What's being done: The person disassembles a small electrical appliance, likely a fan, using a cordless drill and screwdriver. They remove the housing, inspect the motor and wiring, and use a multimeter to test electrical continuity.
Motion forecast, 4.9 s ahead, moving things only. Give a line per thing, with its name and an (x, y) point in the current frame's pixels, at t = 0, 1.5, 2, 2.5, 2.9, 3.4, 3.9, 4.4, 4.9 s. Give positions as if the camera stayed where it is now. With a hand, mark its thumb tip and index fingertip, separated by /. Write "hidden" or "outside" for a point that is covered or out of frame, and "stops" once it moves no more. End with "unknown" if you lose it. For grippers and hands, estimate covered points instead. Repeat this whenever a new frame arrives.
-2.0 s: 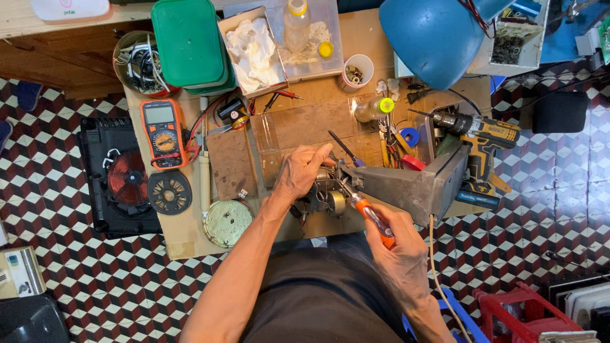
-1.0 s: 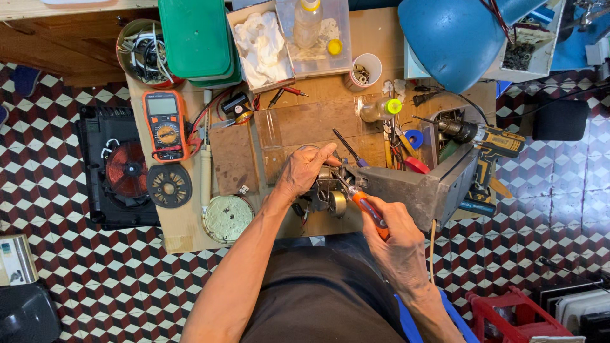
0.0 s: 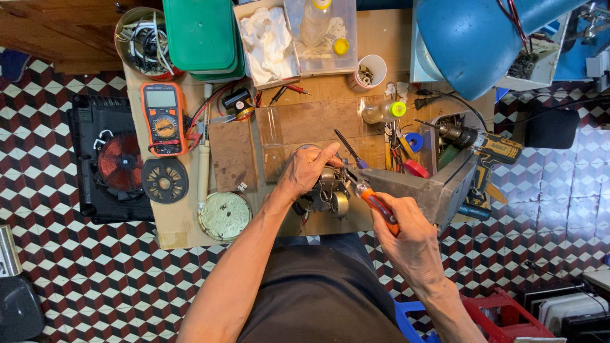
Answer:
orange-handled screwdriver: (370, 198) (359, 198) (356, 191) (349, 185) (353, 188) (350, 193) (352, 257) (314, 237) (310, 233)
gray fan body with exposed motor: (398, 188) (392, 186) (391, 174) (383, 165) (383, 164) (393, 174) (392, 181) (384, 187) (386, 186)
left hand: (336, 148)/(338, 164) (332, 147)/(336, 163) (328, 138)/(335, 157) (322, 134)/(330, 154) (322, 134)/(331, 153) (323, 139)/(333, 155) (325, 150)/(331, 162) stops
right hand: (375, 213)/(378, 194) (356, 204)/(362, 186) (351, 191)/(360, 176) (348, 190)/(353, 183) (352, 188)/(351, 189) (352, 189)/(353, 192) (351, 276)/(355, 250) (311, 250)/(320, 230) (307, 245)/(314, 225)

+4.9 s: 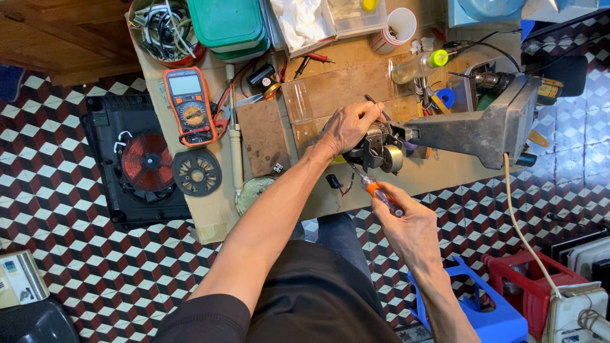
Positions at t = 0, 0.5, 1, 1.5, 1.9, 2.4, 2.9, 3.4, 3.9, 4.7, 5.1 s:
orange-handled screwdriver: (376, 191) (367, 180) (369, 175) (369, 174) (367, 174) (376, 170) (370, 145) (370, 149) (367, 153) stops
gray fan body with exposed motor: (446, 132) (445, 130) (443, 121) stops
left hand: (380, 107)/(380, 120) (379, 104)/(382, 120) (366, 100)/(377, 111) (360, 97)/(374, 113) (358, 97)/(373, 112) (347, 89)/(375, 113) stops
right hand: (376, 203)/(378, 184) (371, 194)/(373, 179) (366, 185)/(372, 172) (364, 177)/(370, 168) (363, 176)/(370, 171) (373, 178)/(381, 166) (366, 150)/(375, 141) (366, 158)/(376, 144) (363, 161)/(372, 143) (361, 167)/(370, 148) (362, 167)/(373, 146)

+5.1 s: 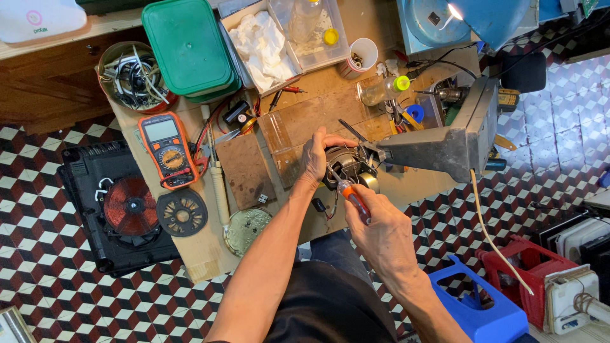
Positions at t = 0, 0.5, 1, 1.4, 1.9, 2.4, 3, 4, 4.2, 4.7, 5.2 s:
orange-handled screwdriver: (349, 193) (358, 189) (363, 185) (355, 181) (366, 181) (364, 179) (359, 174) (351, 171) (351, 170) (344, 183) (335, 168)
gray fan body with exposed motor: (417, 151) (420, 151) (423, 149) (425, 161) (443, 166) (449, 160) (433, 165) (424, 159) (421, 159) (422, 160) (423, 144)
left hand: (320, 126)/(353, 144) (321, 125)/(353, 142) (335, 173)/(323, 143) (373, 191)/(319, 152) (384, 185)/(319, 162) (389, 185)/(318, 164) (381, 185)/(314, 169) (379, 181)/(314, 170) (376, 181)/(311, 170) (373, 180)/(311, 171) (368, 177)/(310, 155)
right hand: (348, 205)/(355, 184) (354, 203)/(349, 180) (375, 203)/(355, 173) (381, 199)/(353, 176) (378, 195)/(361, 173) (384, 201)/(349, 171) (373, 194)/(348, 166) (367, 193)/(339, 164) (365, 192)/(342, 164) (346, 192)/(338, 171) (335, 178)/(344, 164)

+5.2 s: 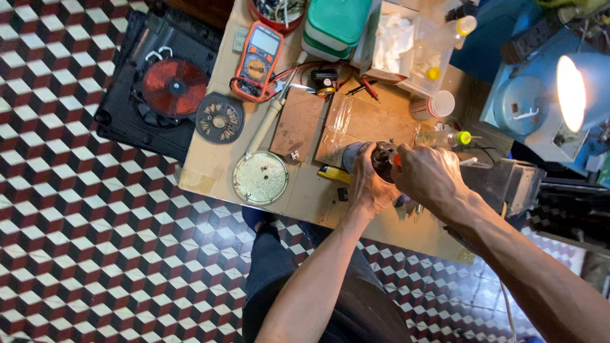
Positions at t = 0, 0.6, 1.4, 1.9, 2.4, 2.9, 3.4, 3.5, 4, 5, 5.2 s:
orange-handled screwdriver: (397, 161) (409, 229) (395, 213) (406, 218) (402, 199) (396, 193) (385, 197) (384, 196) (387, 202) (384, 206) (386, 201)
gray fan body with exposed motor: (472, 183) (458, 181) (444, 181) (446, 179) (449, 179) (458, 183) (450, 180) (449, 181) (444, 180) (440, 181) (449, 177)
left hand: (410, 188)/(371, 147) (410, 188)/(373, 147) (406, 192)/(373, 153) (410, 193)/(373, 151) (412, 193)/(377, 147) (417, 189)/(387, 146) (413, 185)/(384, 144) stops
right hand: (394, 167)/(405, 163) (425, 248)/(427, 233) (420, 231)/(416, 224) (431, 236)/(429, 230) (415, 222)/(416, 217) (416, 207)/(415, 205) (395, 211)/(405, 213) (396, 211)/(404, 212) (400, 211)/(406, 210) (402, 209)/(402, 208) (405, 209)/(401, 209)

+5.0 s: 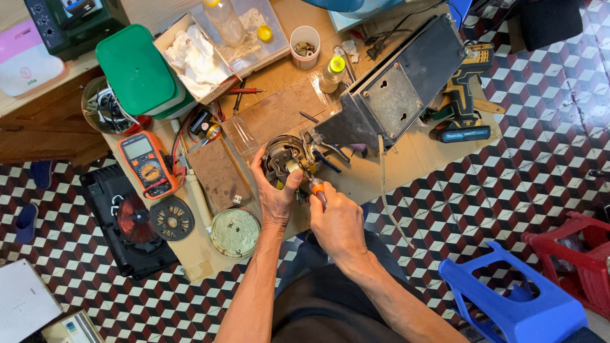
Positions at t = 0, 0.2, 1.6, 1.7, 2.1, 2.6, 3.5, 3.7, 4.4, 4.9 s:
orange-handled screwdriver: (317, 190) (317, 182) (126, 50) (115, 62) (130, 58) stops
gray fan body with exposed motor: (342, 126) (345, 116) (339, 115) (347, 126) (356, 120) (366, 101) (367, 98) (369, 93) (367, 105) (367, 105)
left hand: (300, 167)/(263, 144) (297, 169)/(260, 144) (300, 183)/(255, 154) (298, 176)/(258, 147) (301, 170)/(262, 142) (308, 165)/(263, 146) (318, 175)/(310, 174) (317, 182)/(311, 179) (313, 198)/(320, 191) (316, 202)/(313, 195)
right hand: (314, 193)/(320, 188) (316, 191)/(321, 189) (118, 88)/(99, 49) (101, 107)/(71, 75) (326, 230)/(328, 207) (425, 161)/(421, 151) (407, 141)/(390, 138) (411, 135)/(394, 130) (340, 205)/(335, 198) (323, 197)/(319, 194)

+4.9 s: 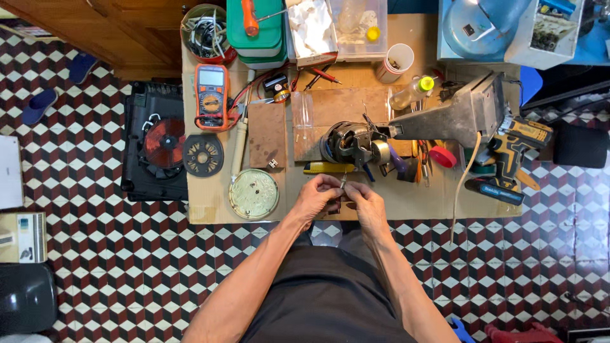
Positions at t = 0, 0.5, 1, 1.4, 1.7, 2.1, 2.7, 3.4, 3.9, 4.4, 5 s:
gray fan body with exposed motor: (426, 124) (426, 124) (440, 104) (428, 109) (422, 119) (442, 121) (460, 137) (488, 156) (478, 138) (422, 128) (395, 137)
blue cylindrical can: (330, 146) (330, 146) (330, 146) (330, 146) (330, 146) (330, 146) (338, 122) (344, 107) (339, 115) (324, 122) (324, 122)
left hand: (342, 189)/(340, 184) (341, 181)/(346, 183) (333, 165)/(339, 172) (327, 168)/(330, 174) (325, 168)/(329, 171) (317, 160)/(324, 159) (335, 140)/(318, 135) (345, 136)/(331, 80) (342, 140)/(333, 90) (315, 148)/(331, 155) (309, 125)/(316, 124)
right hand: (350, 188)/(344, 186) (348, 187)/(347, 185) (424, 136)/(435, 128) (424, 105)/(420, 105) (407, 112)/(413, 111) (424, 123)/(452, 108) (449, 133)/(465, 125) (508, 163)/(500, 150) (494, 148)/(481, 134) (435, 146)/(423, 128) (404, 167)/(390, 142)

